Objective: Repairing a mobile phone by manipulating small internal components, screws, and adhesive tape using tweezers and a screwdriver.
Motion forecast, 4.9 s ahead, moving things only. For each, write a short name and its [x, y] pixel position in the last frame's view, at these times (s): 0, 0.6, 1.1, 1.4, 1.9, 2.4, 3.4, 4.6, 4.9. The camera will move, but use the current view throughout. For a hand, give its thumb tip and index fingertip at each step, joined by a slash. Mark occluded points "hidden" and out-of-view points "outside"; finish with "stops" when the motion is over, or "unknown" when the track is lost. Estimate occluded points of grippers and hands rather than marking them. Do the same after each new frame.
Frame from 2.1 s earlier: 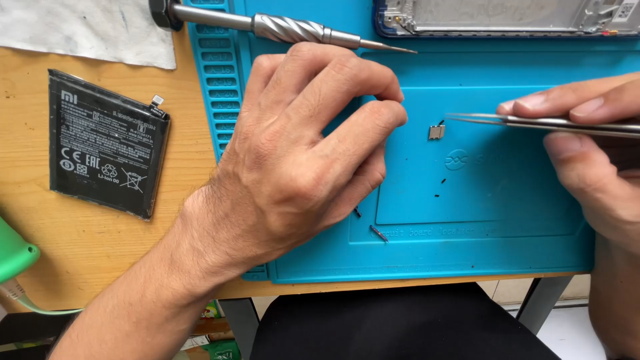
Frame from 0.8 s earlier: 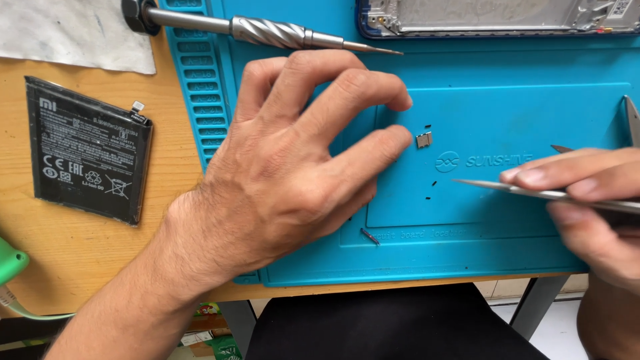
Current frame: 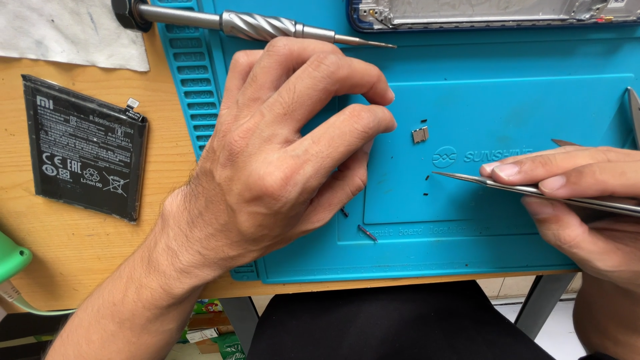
steel tweezers: [558, 196] [553, 204] [551, 205] [554, 203] [554, 207] [556, 208] [562, 162] [543, 176] [544, 174]
silver precision screwdriver: [256, 26] [256, 26] [256, 26] [256, 26] [256, 26] [256, 26] [256, 26] [273, 18] [272, 22]
tiny black tape piece: [427, 177] [425, 178] [424, 177] [424, 178] [423, 177] [427, 161] [437, 127] [411, 131] [413, 129]
left hand: [356, 116]/[375, 123] [358, 115]/[372, 124] [352, 113]/[370, 124] [352, 113]/[370, 123] [358, 129]/[372, 126] [417, 169]/[405, 183] [335, 122]/[385, 108] [265, 88]/[303, 64] [282, 118]/[318, 90]
right hand: [531, 202]/[551, 190] [525, 208]/[546, 197] [522, 209]/[541, 198] [525, 208]/[544, 194] [525, 206]/[544, 198] [523, 208]/[544, 197] [563, 174]/[592, 158] [528, 182]/[555, 170] [527, 181]/[554, 169]

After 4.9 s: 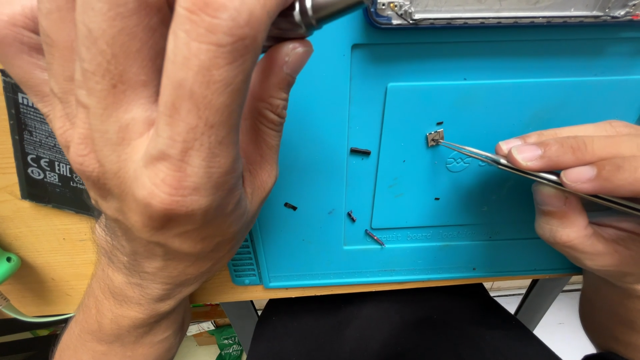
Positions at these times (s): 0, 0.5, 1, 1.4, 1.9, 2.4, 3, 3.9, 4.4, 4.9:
steel tweezers: [560, 182] [563, 186] [554, 265] [541, 264] [529, 263] [528, 263] [526, 262] [524, 263] [524, 263] [529, 263]
silver precision screwdriver: [285, 22] [204, 59] [331, 234] [366, 275] [359, 264] stops
tiny black tape piece: [436, 141] [445, 149] [456, 224] [451, 208] [439, 202] stops
left hand: [296, 130]/[335, 99] [288, 213]/[334, 168] [379, 229]/[416, 181] [400, 262]/[389, 249] [397, 260]/[389, 243] [401, 256]/[392, 244] [402, 253]/[394, 249] [408, 246]/[392, 247] stops
right hand: [541, 188]/[573, 178] [562, 193]/[595, 185] [523, 255]/[556, 257] [521, 271]/[552, 259] [519, 278]/[539, 263] [520, 279]/[538, 263] [516, 278]/[535, 263] [514, 281]/[534, 263] [512, 279]/[536, 264] [522, 271]/[541, 265]

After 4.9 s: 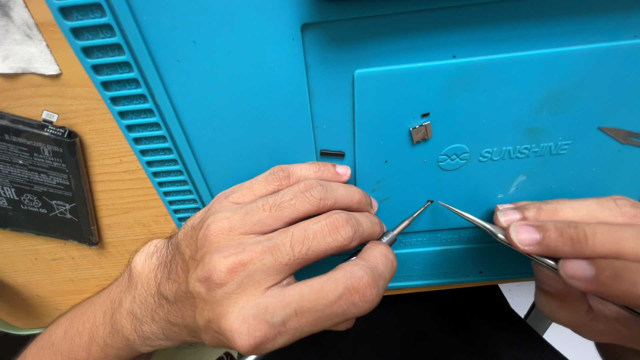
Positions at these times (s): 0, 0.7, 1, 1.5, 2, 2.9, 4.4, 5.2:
steel tweezers: [552, 264] [548, 262] [549, 262] [547, 261] [545, 265] [550, 265] [586, 219] [585, 226]
silver precision screwdriver: [328, 290] [326, 293] [325, 293] [325, 292] [325, 291] [321, 295] [325, 306] [334, 299]
left hand: [384, 272]/[373, 260] [381, 282]/[374, 262] [379, 282]/[372, 261] [378, 287]/[371, 258] [380, 274]/[372, 256] [363, 301]/[371, 258] [384, 284]/[406, 263] [391, 278]/[409, 255]
right hand: [543, 271]/[568, 268] [533, 278]/[559, 271] [540, 278]/[565, 271] [533, 281]/[556, 268] [528, 288]/[555, 271] [535, 271]/[563, 267] [579, 220]/[558, 195] [544, 225]/[548, 195]

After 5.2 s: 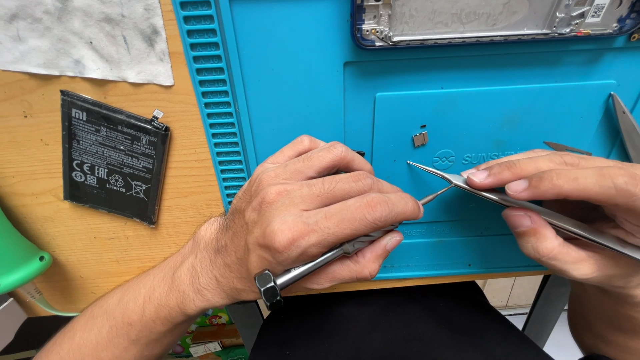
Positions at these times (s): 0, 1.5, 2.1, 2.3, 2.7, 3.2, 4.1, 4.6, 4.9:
steel tweezers: [535, 210] [528, 205] [529, 208] [532, 207] [534, 208] [544, 220] [551, 146] stops
silver precision screwdriver: [358, 242] [344, 248] [364, 259] [359, 262] [364, 259] [366, 251] [325, 208] stops
left hand: [399, 224]/[410, 209] [388, 222]/[401, 206] [410, 234]/[423, 214] [402, 230]/[417, 217] [407, 233]/[421, 211] [410, 221]/[423, 203] [366, 175]/[382, 152] stops
right hand: [508, 212]/[508, 188] [551, 223]/[500, 190] [554, 219]/[494, 182] [576, 221]/[504, 183] [580, 217]/[497, 198] [496, 228]/[504, 204] [541, 162]/[557, 137] stops

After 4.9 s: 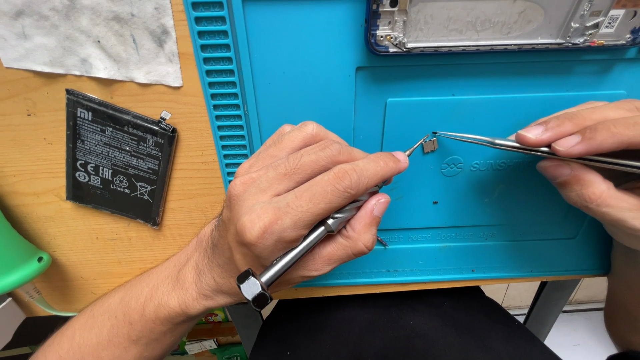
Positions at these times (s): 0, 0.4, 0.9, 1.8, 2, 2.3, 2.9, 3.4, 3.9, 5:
steel tweezers: [558, 155] [561, 169] [554, 174] [559, 174] [551, 198] [540, 234] [536, 227] [534, 229] stops
silver precision screwdriver: [340, 218] [338, 217] [342, 220] [347, 222] [347, 229] [348, 267] [351, 263] [352, 263] [358, 264] [358, 264]
small metal bracket: [430, 145] [430, 145] [429, 145] [429, 145] [430, 142] [442, 133] stops
tiny black tape piece: [435, 133] [442, 144] [432, 148] [441, 148] [438, 171] [433, 205] stops
left hand: [381, 187]/[399, 161] [380, 184]/[396, 161] [384, 185]/[401, 165] [387, 189]/[400, 168] [389, 202]/[404, 180] [394, 232]/[409, 222] [395, 222]/[408, 216] [395, 219]/[407, 217] [401, 218]/[413, 217] [402, 220]/[413, 218]
right hand: [547, 167]/[563, 147] [553, 179]/[574, 164] [541, 182]/[561, 170] [560, 187]/[578, 173] unknown

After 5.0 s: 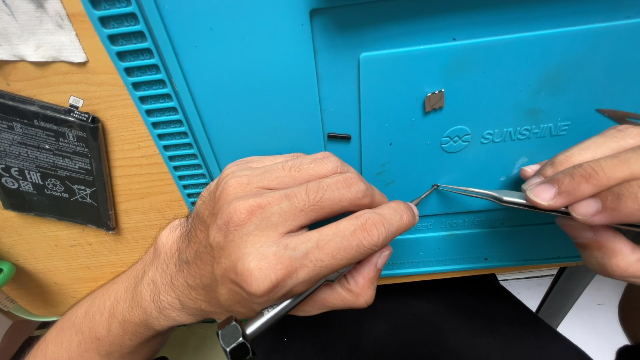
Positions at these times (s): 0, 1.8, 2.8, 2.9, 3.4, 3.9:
steel tweezers: [564, 210] outside outside outside outside outside
silver precision screwdriver: [337, 272] [225, 124] [272, 116] stops
left hand: [387, 219]/[403, 215] [195, 69]/[253, 65] [415, 226]/[476, 211] [420, 240]/[480, 210] [479, 303]/[503, 278] [450, 260]/[456, 221]
right hand: [566, 213]/[579, 207] outside outside/[621, 135] outside/[620, 135] outside/[637, 136] outside

